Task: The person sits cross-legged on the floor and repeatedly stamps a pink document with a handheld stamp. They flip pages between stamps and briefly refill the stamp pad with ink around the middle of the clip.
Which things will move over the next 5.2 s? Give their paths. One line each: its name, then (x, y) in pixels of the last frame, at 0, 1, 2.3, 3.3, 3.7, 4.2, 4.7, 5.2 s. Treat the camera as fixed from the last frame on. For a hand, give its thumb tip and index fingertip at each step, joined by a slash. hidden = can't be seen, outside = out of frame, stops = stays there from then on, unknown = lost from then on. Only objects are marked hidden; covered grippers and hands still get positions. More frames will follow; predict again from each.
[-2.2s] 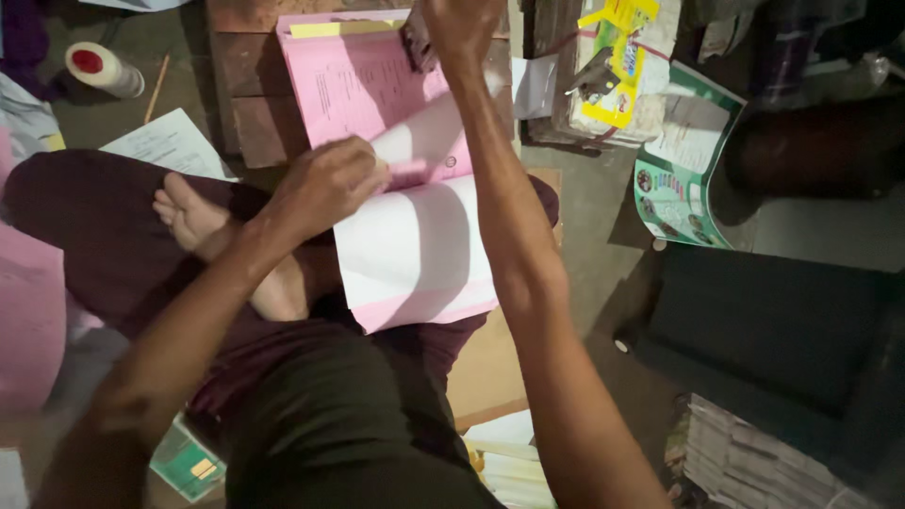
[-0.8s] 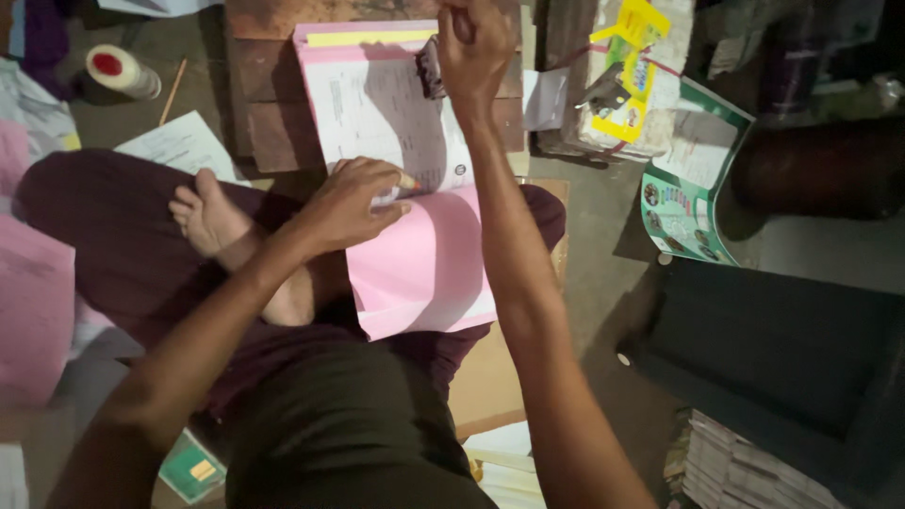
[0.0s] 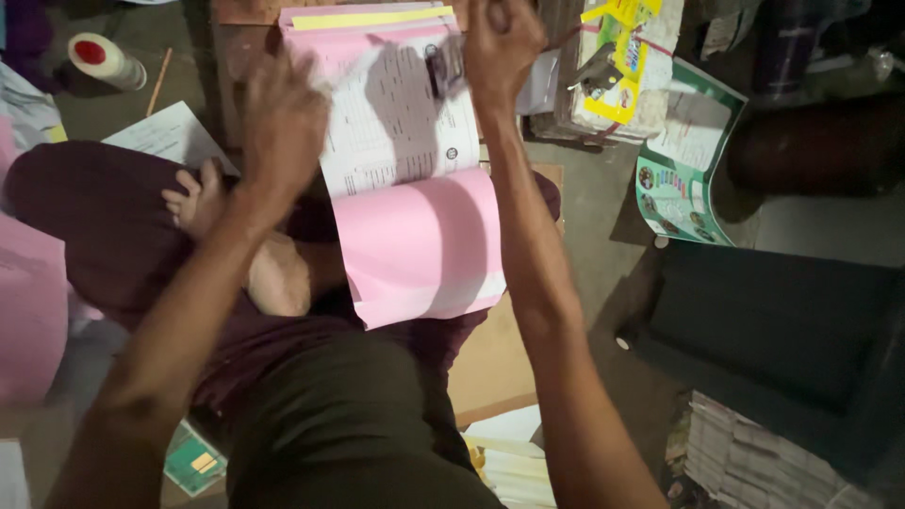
handheld metal stamp: (450, 65) (429, 95) hidden (444, 100) (445, 101) (443, 103) (509, 37) (464, 89)
left hand: (333, 109)/(325, 101) (332, 41)/(299, 3) (402, 191)/(397, 190) (363, 143)/(361, 133) (363, 141)/(359, 135) (354, 108)/(349, 101) (335, 113)/(309, 57) (321, 88)/(294, 40)
right hand: outside/(490, 7) (440, 43)/(441, 42) unknown

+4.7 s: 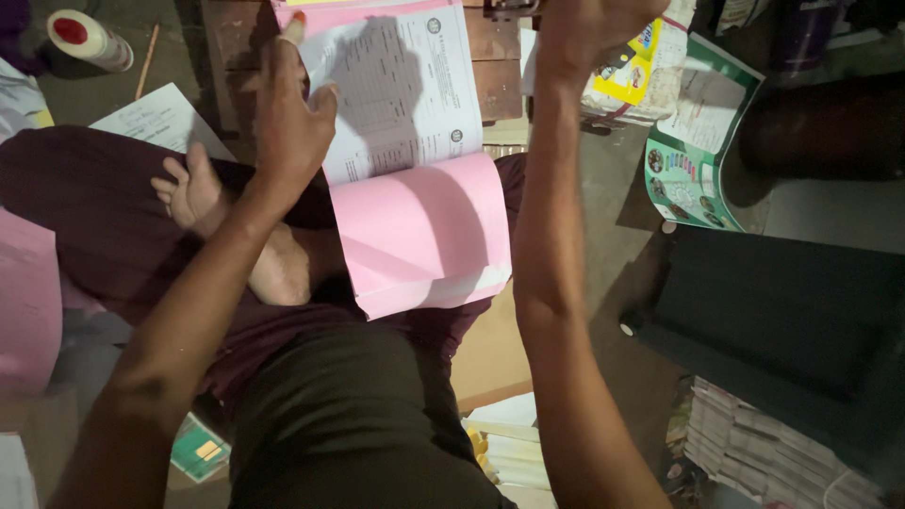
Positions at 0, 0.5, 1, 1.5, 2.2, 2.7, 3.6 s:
handheld metal stamp: (512, 7) (463, 65) (446, 84) (447, 79) (421, 23) (441, 29) (429, 29)
left hand: (328, 90)/(298, 29) (313, 64)/(281, 10) (366, 90)/(352, 38) (319, 73)/(306, 33) (425, 198)/(425, 189) (377, 138)/(383, 121) (373, 150)/(377, 141)
right hand: outside (500, 5)/(508, 30) (465, 34)/(470, 22) (467, 30)/(473, 22) outside outside outside

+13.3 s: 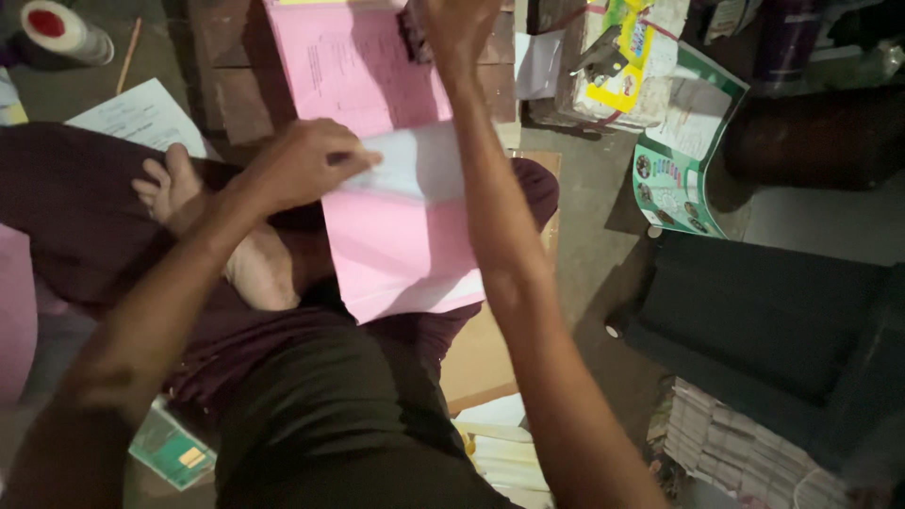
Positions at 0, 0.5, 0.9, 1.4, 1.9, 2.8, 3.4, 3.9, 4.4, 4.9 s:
handheld metal stamp: hidden hidden hidden (414, 36) (439, 94) (439, 97) stops
left hand: (366, 163)/(358, 151) (375, 170)/(363, 156) (349, 136)/(344, 127) (401, 216)/(397, 205) (328, 123)/(316, 110) (359, 134)/(362, 101) (313, 58)/(282, 7) (319, 73)/(303, 15) (318, 70)/(305, 35) (318, 64)/(295, 11)

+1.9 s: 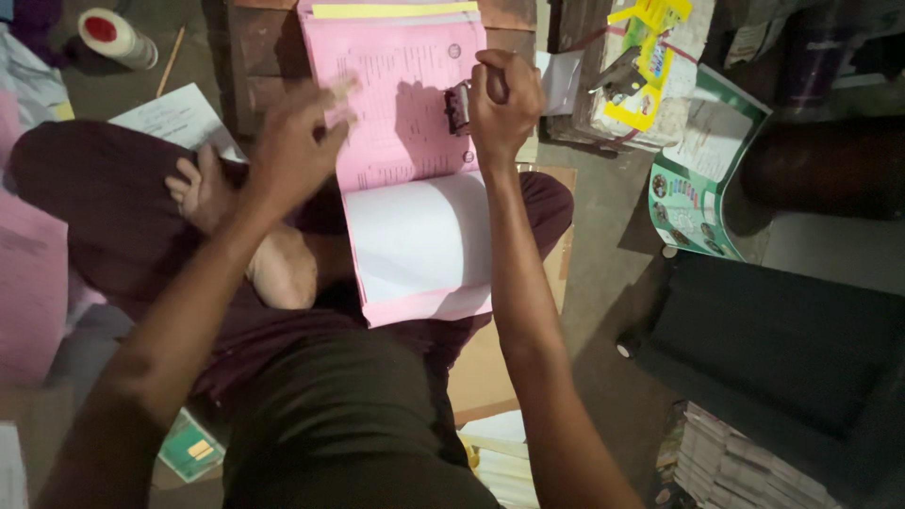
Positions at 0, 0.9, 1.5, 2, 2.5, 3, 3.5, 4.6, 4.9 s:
handheld metal stamp: (461, 106) (461, 109) (461, 109) (462, 112) (463, 113) (464, 114) (486, 46) (464, 91) (482, 22)
left hand: (353, 132)/(342, 119) (382, 143)/(388, 112) (341, 69)/(314, 20) (345, 83)/(334, 28) (345, 80)/(335, 47) (345, 74)/(326, 24) (397, 164)/(399, 161) (375, 179)/(382, 162) (357, 106)/(368, 88)
right hand: (484, 64)/(484, 58) (485, 67)/(485, 62) (486, 69)/(486, 63) (488, 71)/(487, 65) (486, 72)/(487, 66) (488, 73)/(488, 67) (531, 4)/(535, 30) (486, 58)/(487, 50) outside

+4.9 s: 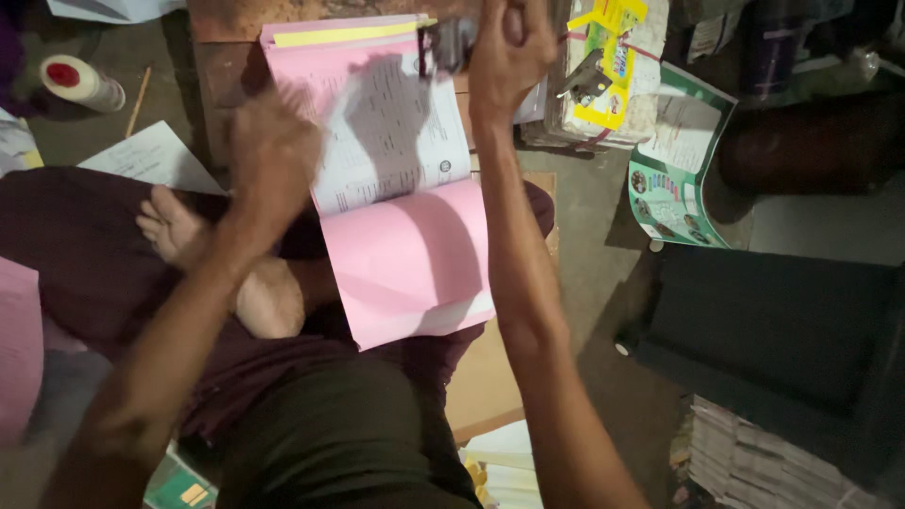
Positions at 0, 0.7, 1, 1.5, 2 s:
handheld metal stamp: (448, 47) (421, 65) (447, 73) (410, 65) (438, 87)
left hand: (333, 136)/(342, 118) (372, 199)/(376, 188) (331, 146)/(317, 144) (385, 209)/(383, 194) (327, 140)/(314, 125)
right hand: (496, 4)/(494, 18) (435, 20)/(441, 15) (488, 27)/(489, 33) (418, 16)/(438, 37) (477, 28)/(480, 34)

